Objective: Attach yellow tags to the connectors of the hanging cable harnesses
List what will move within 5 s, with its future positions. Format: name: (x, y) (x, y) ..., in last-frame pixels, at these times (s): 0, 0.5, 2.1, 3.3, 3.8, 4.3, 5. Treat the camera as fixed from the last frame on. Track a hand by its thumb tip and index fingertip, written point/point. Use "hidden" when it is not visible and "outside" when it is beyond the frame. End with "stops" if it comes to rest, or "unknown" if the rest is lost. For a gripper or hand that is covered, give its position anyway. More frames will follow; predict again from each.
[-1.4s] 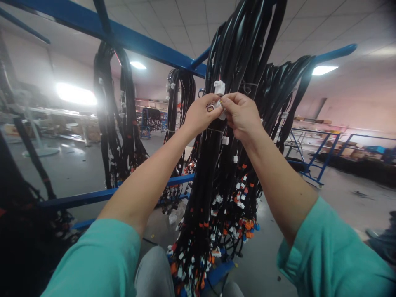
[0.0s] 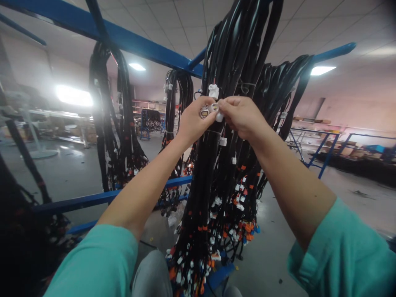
white plastic connector: (214, 106) (206, 115) stops
white plastic connector: (205, 112) (185, 124) (195, 131) (196, 132) (196, 130) stops
white plastic connector: hidden (176, 109) (178, 121) (189, 131) stops
left hand: (215, 112)/(216, 106) (183, 106)/(185, 102) (193, 123)/(200, 126) (202, 136)/(198, 128) (204, 133)/(199, 127) stops
right hand: (213, 101)/(219, 109) (230, 120)/(232, 128) unknown

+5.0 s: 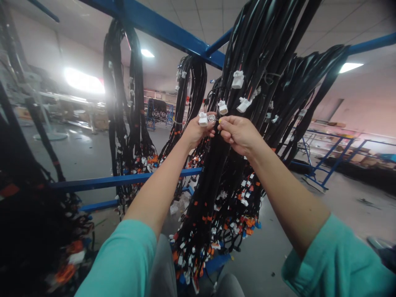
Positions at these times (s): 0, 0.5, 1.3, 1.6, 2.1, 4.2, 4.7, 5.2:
white plastic connector: (238, 80) (238, 80) (238, 80) (238, 80) (238, 80) (238, 80) (243, 75) (249, 73)
left hand: (218, 122)/(215, 115) (218, 121)/(215, 116) (215, 125)/(218, 120) (215, 127)/(217, 120) (215, 127)/(217, 123) (189, 108)/(194, 95) (232, 91)/(246, 68) (240, 90)/(253, 66)

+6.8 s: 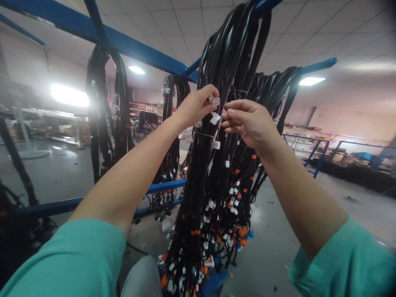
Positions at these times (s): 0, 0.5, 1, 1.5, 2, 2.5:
small yellow tag: (225, 111) (222, 105) (215, 101) hidden hidden hidden
left hand: (214, 108)/(218, 101) (213, 109)/(219, 101) (215, 107)/(218, 102) (216, 114)/(219, 102) (217, 105)/(220, 99) (216, 95)/(215, 91)
right hand: (224, 111)/(226, 108) (223, 100)/(225, 101) (219, 102)/(217, 103) (213, 104)/(219, 99) (222, 92)/(223, 98) (244, 118)/(243, 122)

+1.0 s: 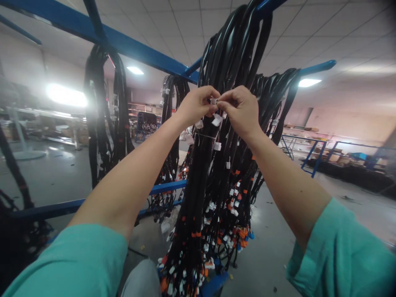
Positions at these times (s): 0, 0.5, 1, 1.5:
left hand: (217, 108)/(220, 103) (217, 115)/(221, 103) (219, 106)/(222, 100) (218, 96)/(217, 92)
right hand: (221, 103)/(219, 104) (215, 105)/(221, 100) (225, 93)/(225, 99) (246, 119)/(245, 123)

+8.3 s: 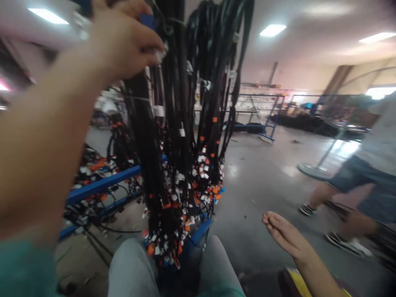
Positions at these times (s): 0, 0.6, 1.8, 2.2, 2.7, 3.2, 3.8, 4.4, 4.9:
white plastic connector: (158, 55) (153, 64) (154, 60) stops
small yellow tag: hidden (206, 121) (157, 57) (158, 58) (155, 60) (155, 61) (155, 59) stops
left hand: (164, 63)/(168, 50) (156, 61)/(165, 69) (154, 58)/(162, 64) stops
right hand: (269, 220)/(267, 214) (202, 121)/(207, 123) (153, 53)/(157, 58) (151, 52)/(161, 58) (146, 46)/(156, 63) (149, 51)/(159, 68) (153, 56)/(157, 64) (152, 52)/(157, 65) (153, 56)/(155, 63)

